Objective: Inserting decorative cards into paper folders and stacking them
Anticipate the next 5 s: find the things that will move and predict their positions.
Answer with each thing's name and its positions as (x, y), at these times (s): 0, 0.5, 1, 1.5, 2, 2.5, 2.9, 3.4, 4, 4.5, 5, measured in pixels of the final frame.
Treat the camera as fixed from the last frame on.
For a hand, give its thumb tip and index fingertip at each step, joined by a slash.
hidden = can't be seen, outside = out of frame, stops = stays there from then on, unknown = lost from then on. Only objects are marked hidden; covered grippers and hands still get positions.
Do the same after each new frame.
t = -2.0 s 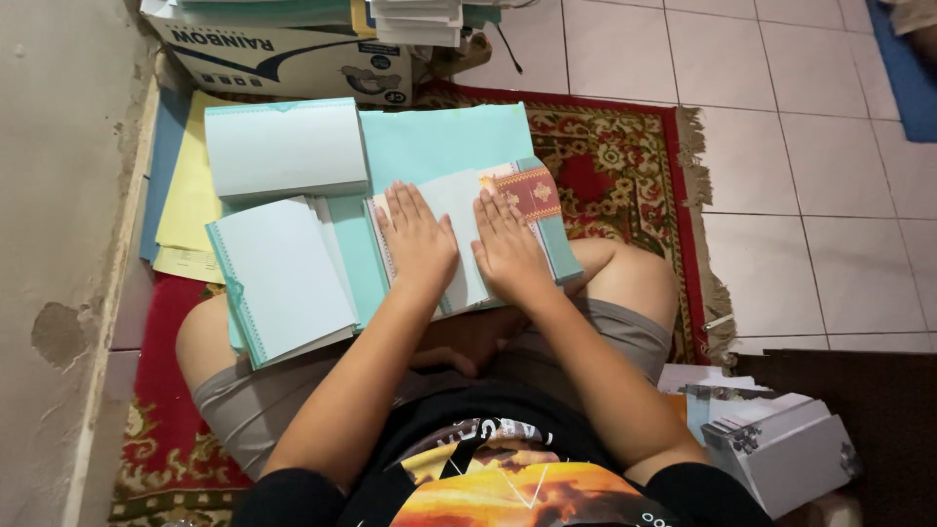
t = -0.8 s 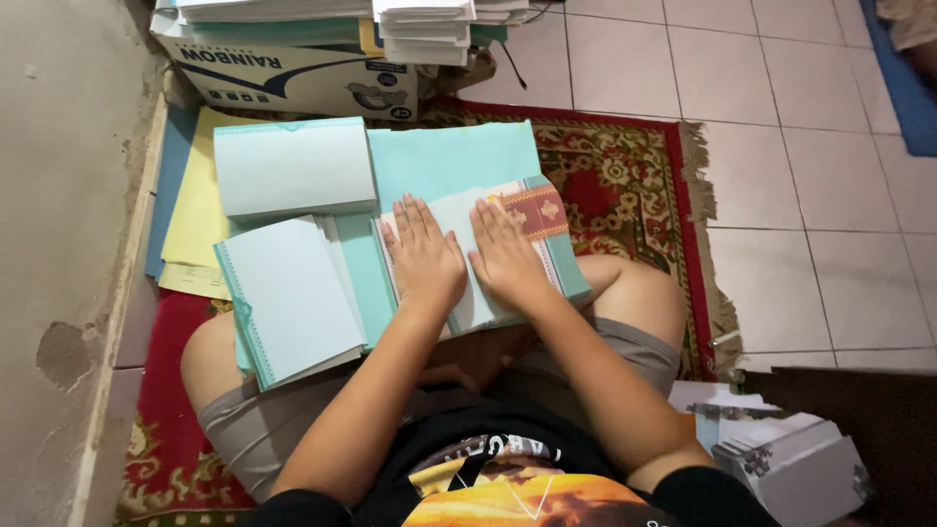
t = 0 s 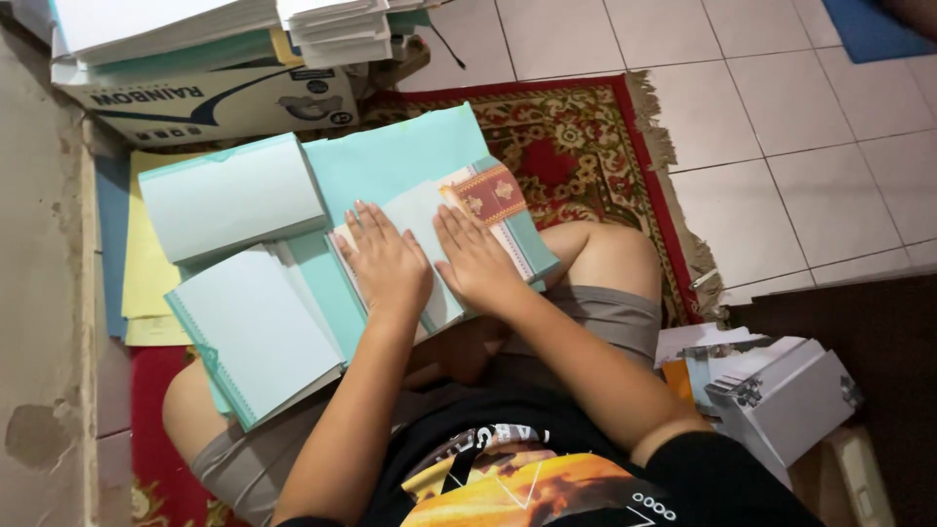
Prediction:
teal-edged decorative folding card: (422, 252) (418, 253) (422, 256) (416, 256) (417, 259) (421, 257) (420, 255) (421, 261) (422, 258) (428, 259) (436, 265)
left hand: (412, 236)/(373, 208) (409, 237)/(372, 207) (408, 237)/(371, 209) (410, 236)/(373, 208) (409, 235)/(372, 207) (408, 234)/(373, 206) (410, 235)/(375, 207) (446, 295)/(419, 257) (450, 289)/(416, 250) (443, 292)/(411, 253) (452, 335)/(441, 279)
right hand: (434, 266)/(434, 219) (432, 269)/(423, 226) (414, 216)/(410, 176) (442, 286)/(437, 241) (415, 234)/(411, 191) (431, 255)/(432, 210) (425, 250)/(422, 207) (430, 237)/(423, 197) (430, 235)/(427, 195) (460, 280)/(462, 239) (476, 277)/(473, 245)

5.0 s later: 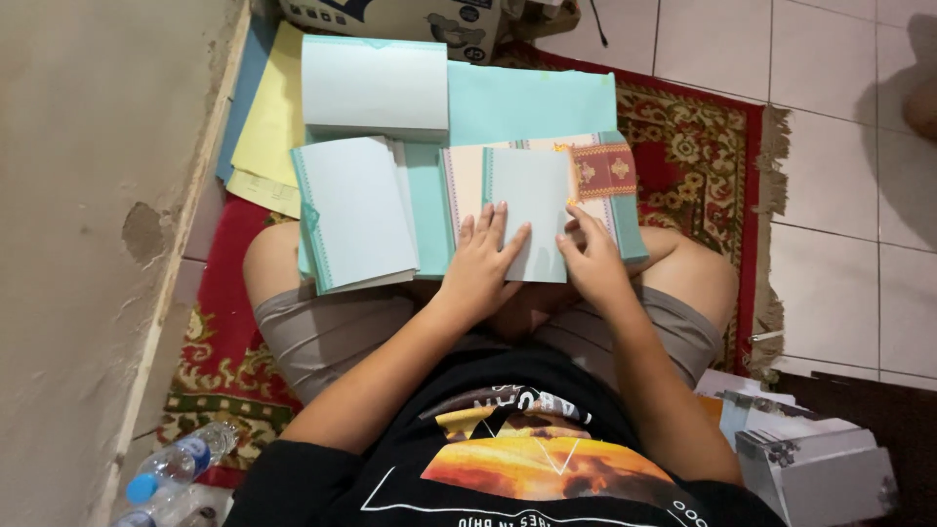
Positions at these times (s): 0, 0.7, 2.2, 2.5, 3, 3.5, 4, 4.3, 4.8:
teal-edged decorative folding card: (526, 214) (350, 217) stops
teal-edged decorative folding card: (578, 202) (578, 202) (542, 208) stops
left hand: (515, 285)/(528, 227) (367, 291)/(388, 249) (575, 224)/(566, 195) (567, 210)/(564, 192) stops
right hand: (560, 238)/(568, 208) (546, 227)/(533, 216) (624, 233)/(644, 207) (617, 238)/(642, 206) (629, 233)/(642, 204) (638, 225)/(645, 197) (628, 233)/(622, 214) (624, 229)/(645, 201) (605, 235)/(603, 210)

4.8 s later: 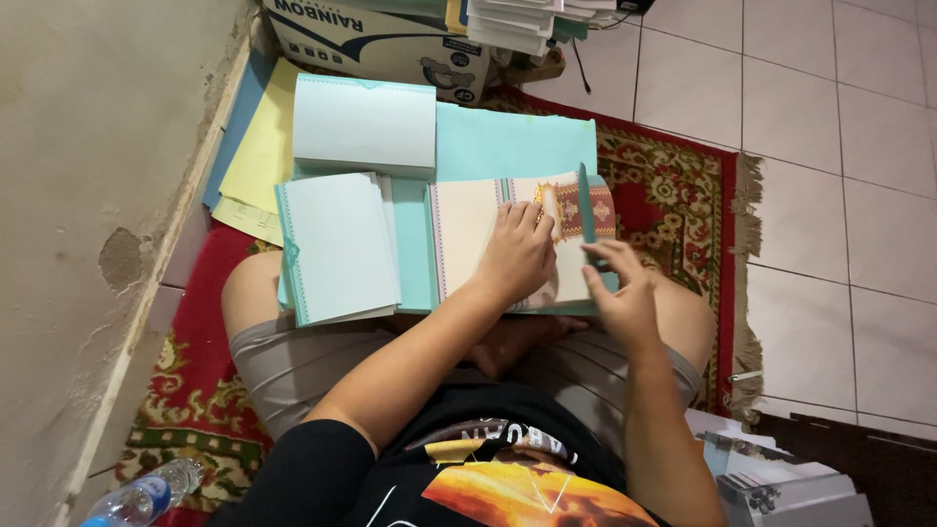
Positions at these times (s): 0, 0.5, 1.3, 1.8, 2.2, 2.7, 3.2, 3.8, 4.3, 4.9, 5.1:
left hand: (548, 245)/(547, 226) (552, 262)/(592, 228) (559, 259)/(574, 227) (563, 253)/(570, 216) (561, 250)/(564, 212) (561, 252)/(563, 211) (565, 252)/(566, 211) (579, 228)/(578, 188) (573, 221)/(577, 183) stops
right hand: (583, 273)/(581, 249) (598, 261)/(602, 238) (587, 279)/(574, 236) (571, 261)/(579, 221) (571, 230)/(572, 194) (567, 210)/(565, 173) (578, 235)/(576, 197) (585, 277)/(582, 233) (575, 226)/(577, 186) (576, 223)/(579, 182) (580, 262)/(578, 217)

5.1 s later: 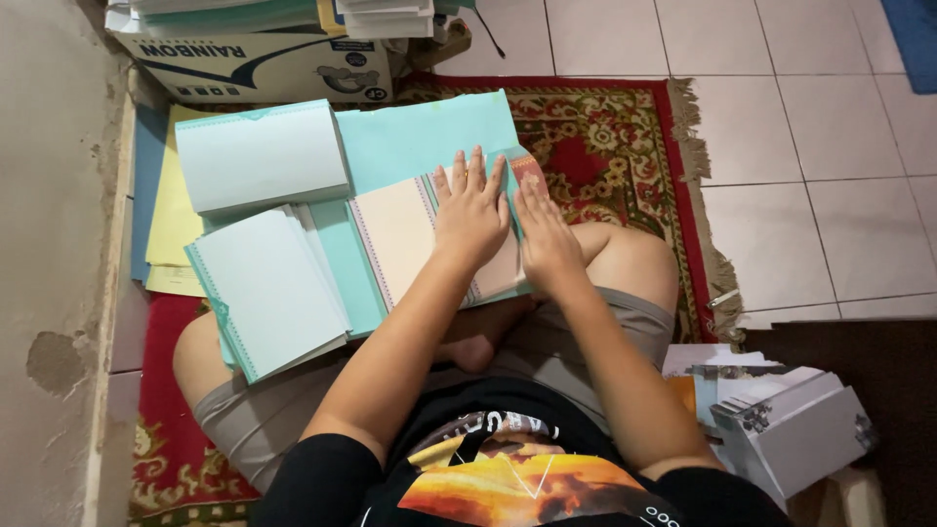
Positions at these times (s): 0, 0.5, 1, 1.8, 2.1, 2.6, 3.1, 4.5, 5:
left hand: (505, 199)/(502, 159) (504, 200)/(499, 160) (502, 201)/(499, 160) (504, 200)/(491, 158) (503, 209)/(499, 170) (493, 198)/(505, 179) (436, 217)/(426, 200) (472, 207)/(473, 173) (464, 204)/(454, 168)
right hand: (526, 238)/(513, 194) (511, 198)/(501, 160) (521, 212)/(508, 166) (542, 262)/(534, 243) (531, 250)/(545, 230) (527, 250)/(532, 233) (482, 300)/(479, 227) (477, 304)/(478, 249) (475, 244)/(468, 197)

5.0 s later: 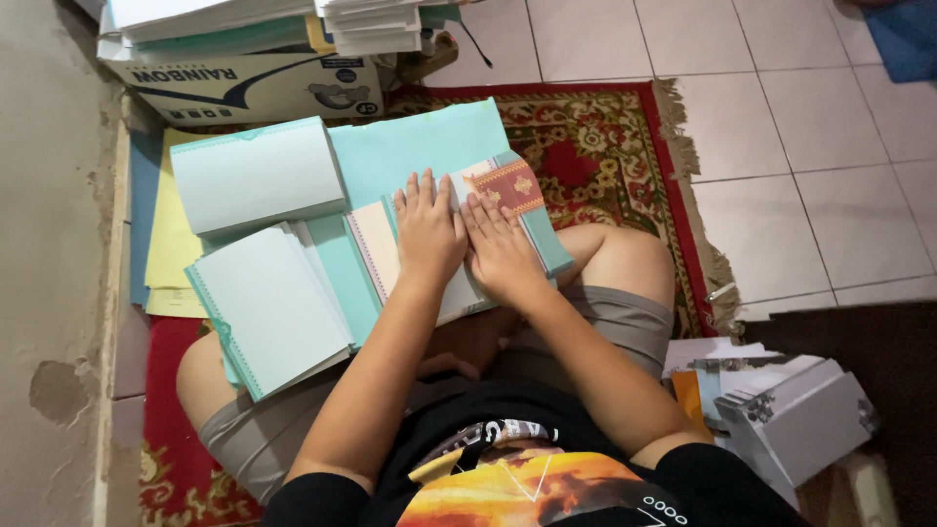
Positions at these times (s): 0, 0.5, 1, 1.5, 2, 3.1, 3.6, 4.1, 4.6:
right hand: (472, 251)/(462, 206) (462, 226)/(453, 187) (468, 232)/(458, 192) (459, 224)/(453, 184) (456, 227)/(450, 190) (466, 238)/(456, 198) (460, 224)/(451, 187) (468, 253)/(462, 213) (469, 248)/(460, 207)

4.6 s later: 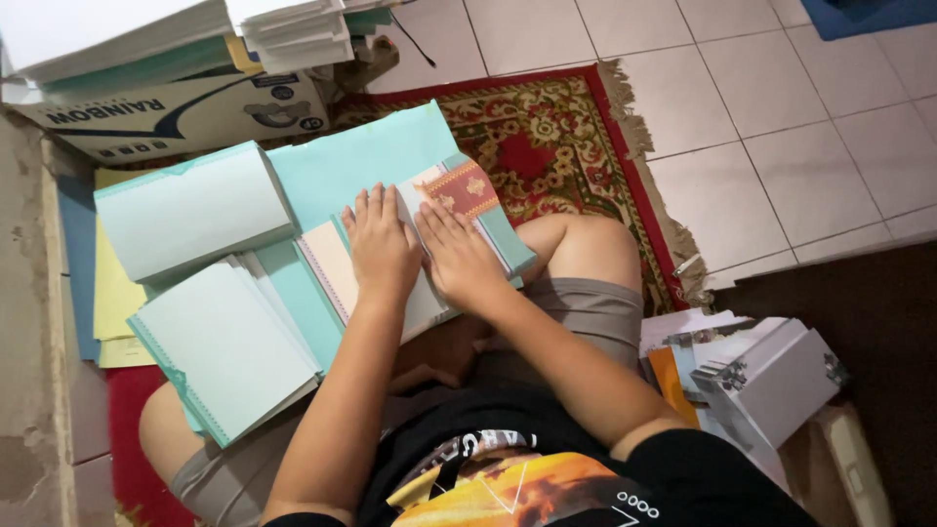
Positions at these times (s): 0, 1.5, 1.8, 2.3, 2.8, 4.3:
left hand: (401, 226)/(391, 188) (400, 226)/(391, 189) (406, 229)/(389, 191) (415, 280)/(379, 242) (390, 235)/(343, 210) (431, 302)/(389, 256)
right hand: (430, 257)/(415, 216) (431, 267)/(421, 224) (407, 223)/(403, 182) (414, 235)/(410, 194) (414, 237)/(411, 194) (436, 295)/(429, 258)

